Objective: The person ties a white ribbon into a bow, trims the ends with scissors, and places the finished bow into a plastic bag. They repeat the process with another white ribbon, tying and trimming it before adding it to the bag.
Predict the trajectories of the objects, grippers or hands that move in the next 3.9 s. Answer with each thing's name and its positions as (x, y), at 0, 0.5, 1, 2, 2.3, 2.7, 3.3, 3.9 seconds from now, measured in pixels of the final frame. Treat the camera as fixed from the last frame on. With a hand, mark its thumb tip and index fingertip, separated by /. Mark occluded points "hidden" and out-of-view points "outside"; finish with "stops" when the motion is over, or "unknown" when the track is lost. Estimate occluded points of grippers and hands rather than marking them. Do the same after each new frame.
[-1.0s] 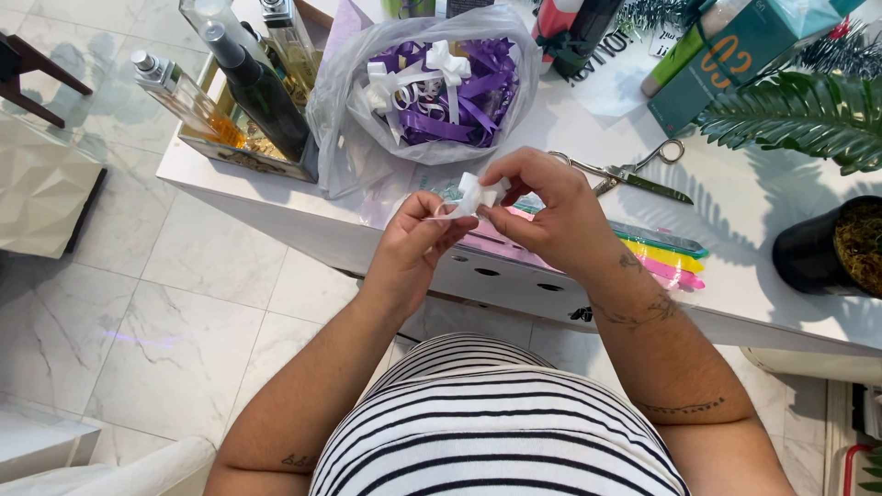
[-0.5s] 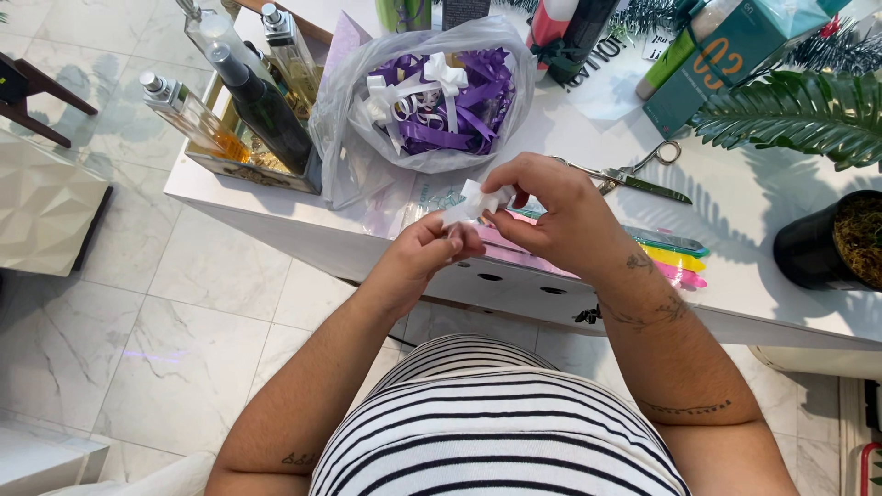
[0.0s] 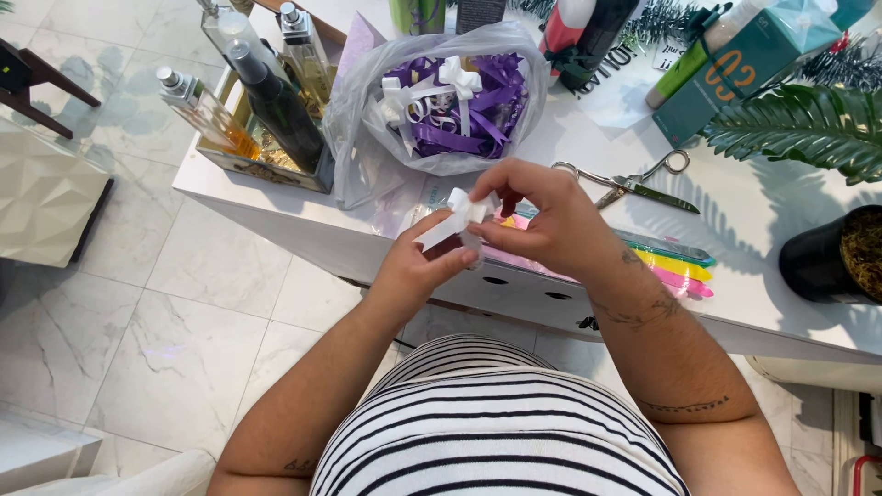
white ribbon bow: (466, 211) (488, 184) (492, 164) (474, 176) (477, 173) (467, 177) (466, 182) (463, 153)
left hand: (478, 254)/(475, 222) (448, 240)/(449, 238) (398, 287)/(409, 279) (460, 199)/(465, 194) (461, 209)/(465, 219) (459, 217)/(459, 236) (449, 227)/(456, 242) (411, 273)/(453, 314)
right hand: (474, 227)/(471, 195) (491, 204)/(489, 173) (497, 186)/(500, 155) (474, 197)/(481, 168) (476, 188)/(486, 164) (467, 194)/(481, 173) (466, 198)/(476, 180) (466, 173)/(471, 142)

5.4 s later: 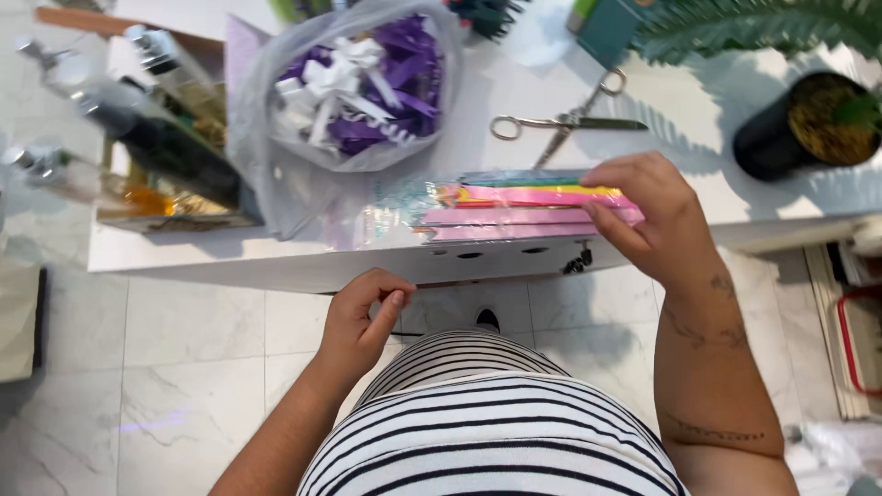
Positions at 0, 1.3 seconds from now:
left hand: (400, 291)/(414, 290) (470, 244)/(490, 206)
right hand: (586, 204)/(579, 182) (632, 228)/(629, 210)

